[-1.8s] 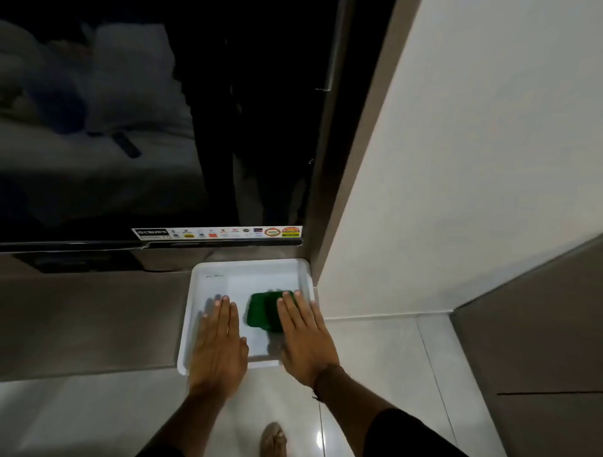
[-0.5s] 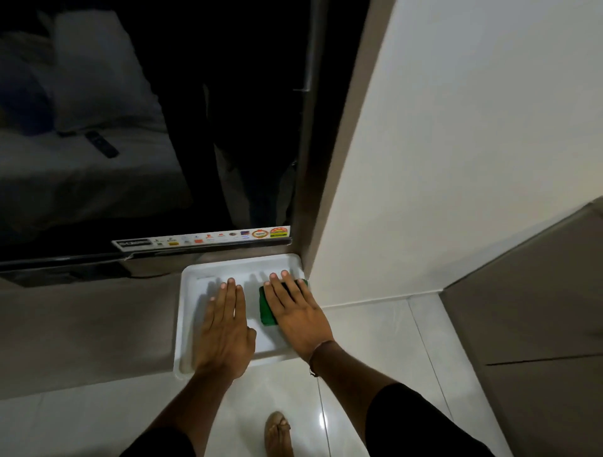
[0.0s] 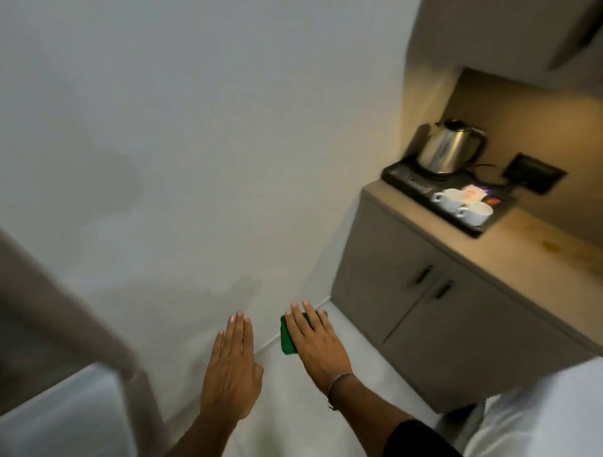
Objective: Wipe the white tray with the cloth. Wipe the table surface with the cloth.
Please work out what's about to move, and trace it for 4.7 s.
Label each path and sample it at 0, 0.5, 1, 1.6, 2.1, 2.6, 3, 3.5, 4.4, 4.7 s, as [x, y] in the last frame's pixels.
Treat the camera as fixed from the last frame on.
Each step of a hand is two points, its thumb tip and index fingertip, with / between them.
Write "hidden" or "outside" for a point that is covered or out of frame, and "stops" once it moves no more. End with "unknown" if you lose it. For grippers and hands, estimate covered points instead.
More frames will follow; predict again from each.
folded green cloth: [301, 333] [491, 305] [573, 294] [575, 291] [598, 288] [602, 270] [596, 270] [595, 270] [591, 261] [569, 245]
left hand: [259, 360]/[245, 319] [431, 306]/[431, 272] [516, 268]/[516, 244] [519, 265]/[515, 246] stops
right hand: [307, 338]/[293, 307] [504, 316]/[495, 281] [563, 314]/[573, 279] [554, 301]/[568, 272] [593, 302]/[594, 272] [600, 287]/[598, 263] [587, 284]/[591, 259] [575, 271]/[589, 262] [576, 266]/[581, 253] [555, 252]/[560, 240]

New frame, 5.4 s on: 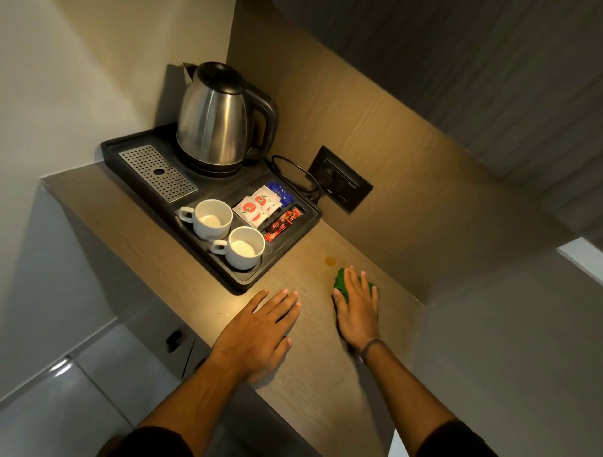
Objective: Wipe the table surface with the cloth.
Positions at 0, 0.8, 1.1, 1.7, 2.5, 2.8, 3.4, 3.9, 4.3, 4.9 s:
folded green cloth: [354, 286] [315, 266] [332, 257] [318, 253] [351, 302] [371, 315] [369, 336] [360, 346] [251, 433] hidden
left hand: [291, 336]/[297, 303] [293, 336]/[299, 301] [293, 336]/[299, 302] [293, 336]/[299, 301] [291, 336]/[298, 302] [292, 337]/[298, 302] [289, 337]/[296, 302] [283, 349]/[287, 304] outside/[126, 391] unknown
right hand: [337, 291]/[347, 269] [300, 270]/[305, 247] [317, 260]/[324, 239] [304, 264]/[309, 240] [333, 315]/[340, 288] [355, 319]/[365, 296] [346, 344]/[364, 313] [341, 359]/[355, 318] outside/[232, 403] unknown

